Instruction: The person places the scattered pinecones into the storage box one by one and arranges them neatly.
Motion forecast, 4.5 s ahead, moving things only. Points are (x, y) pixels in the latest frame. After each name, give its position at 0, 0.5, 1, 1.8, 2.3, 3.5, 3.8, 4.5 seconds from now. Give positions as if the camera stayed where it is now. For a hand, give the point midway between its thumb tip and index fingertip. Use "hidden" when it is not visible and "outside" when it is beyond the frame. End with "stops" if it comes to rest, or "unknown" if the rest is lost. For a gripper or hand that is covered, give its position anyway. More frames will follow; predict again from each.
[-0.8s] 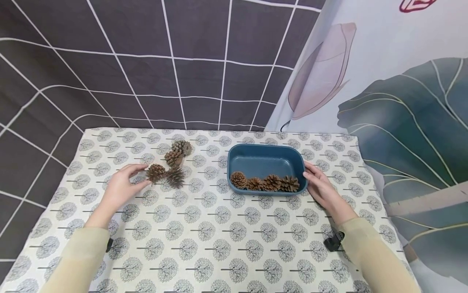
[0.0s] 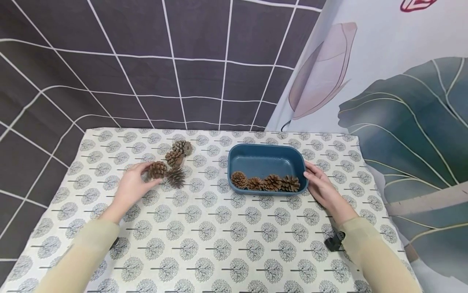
brown pinecone: (156, 170) (156, 171) (151, 163) (193, 148) (223, 147) (243, 162) stops
left hand: (158, 172) (157, 171) (151, 164) (195, 148) (225, 147) (247, 163) stops

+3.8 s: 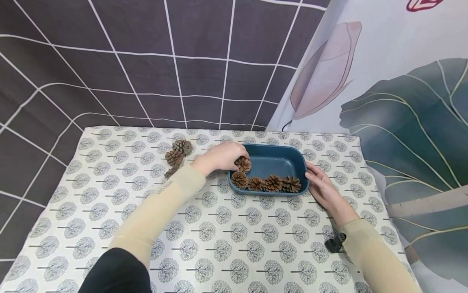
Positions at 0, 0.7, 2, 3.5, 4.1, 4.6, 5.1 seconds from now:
dark brown pinecone: (170, 172) (170, 172) (170, 172) (176, 179) (179, 175) (196, 164) (217, 150)
left hand: (247, 165) (247, 165) (190, 164) (184, 179) (186, 173) (204, 162) (224, 148)

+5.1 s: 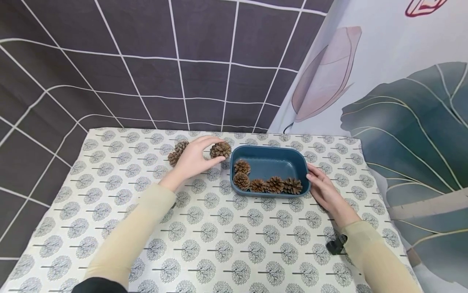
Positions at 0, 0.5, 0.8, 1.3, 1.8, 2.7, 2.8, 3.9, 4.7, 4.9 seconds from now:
dark brown pinecone: (220, 151) (245, 150) (257, 153) (264, 162) (265, 166) (260, 169) stops
left hand: (226, 149) (252, 148) (265, 153) (274, 163) (273, 168) (266, 169) (266, 168) (229, 150) (181, 147) (176, 149)

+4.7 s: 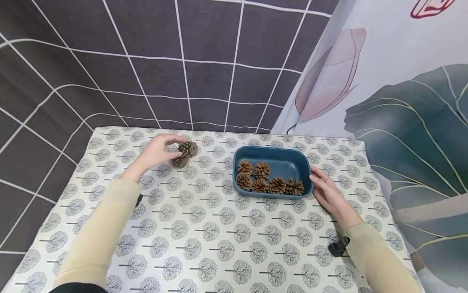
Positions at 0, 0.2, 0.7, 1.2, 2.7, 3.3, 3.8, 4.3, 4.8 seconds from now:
brown pinecone: (180, 160) (180, 160) (180, 157) (180, 157) (183, 146) (218, 144) (251, 148) (274, 153) (286, 162)
left hand: (185, 147) (180, 149) (177, 153) (179, 156) (180, 145) (218, 141) (252, 145) (277, 149) (291, 160)

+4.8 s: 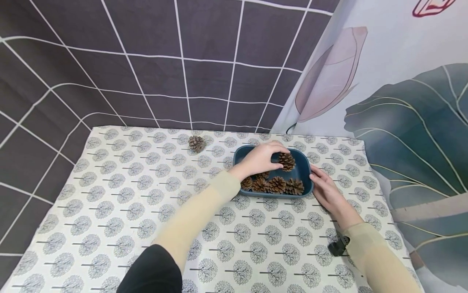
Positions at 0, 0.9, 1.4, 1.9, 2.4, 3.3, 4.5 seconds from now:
brown pinecone: (286, 161) (278, 168) stops
left hand: (291, 159) (285, 166) (282, 167) (280, 166) (274, 158) (225, 136) (194, 138)

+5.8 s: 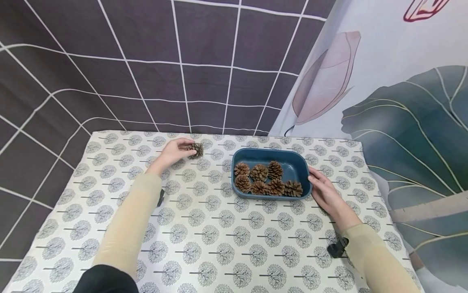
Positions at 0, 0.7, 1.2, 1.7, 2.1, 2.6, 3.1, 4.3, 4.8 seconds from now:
grey-brown pinecone: (195, 150) (195, 150) (206, 146) (226, 145) (248, 149) (275, 155) (288, 162) (291, 168) (291, 170)
left hand: (197, 146) (201, 148) (209, 143) (230, 141) (253, 145) (282, 154) (296, 161) (300, 167) (297, 169)

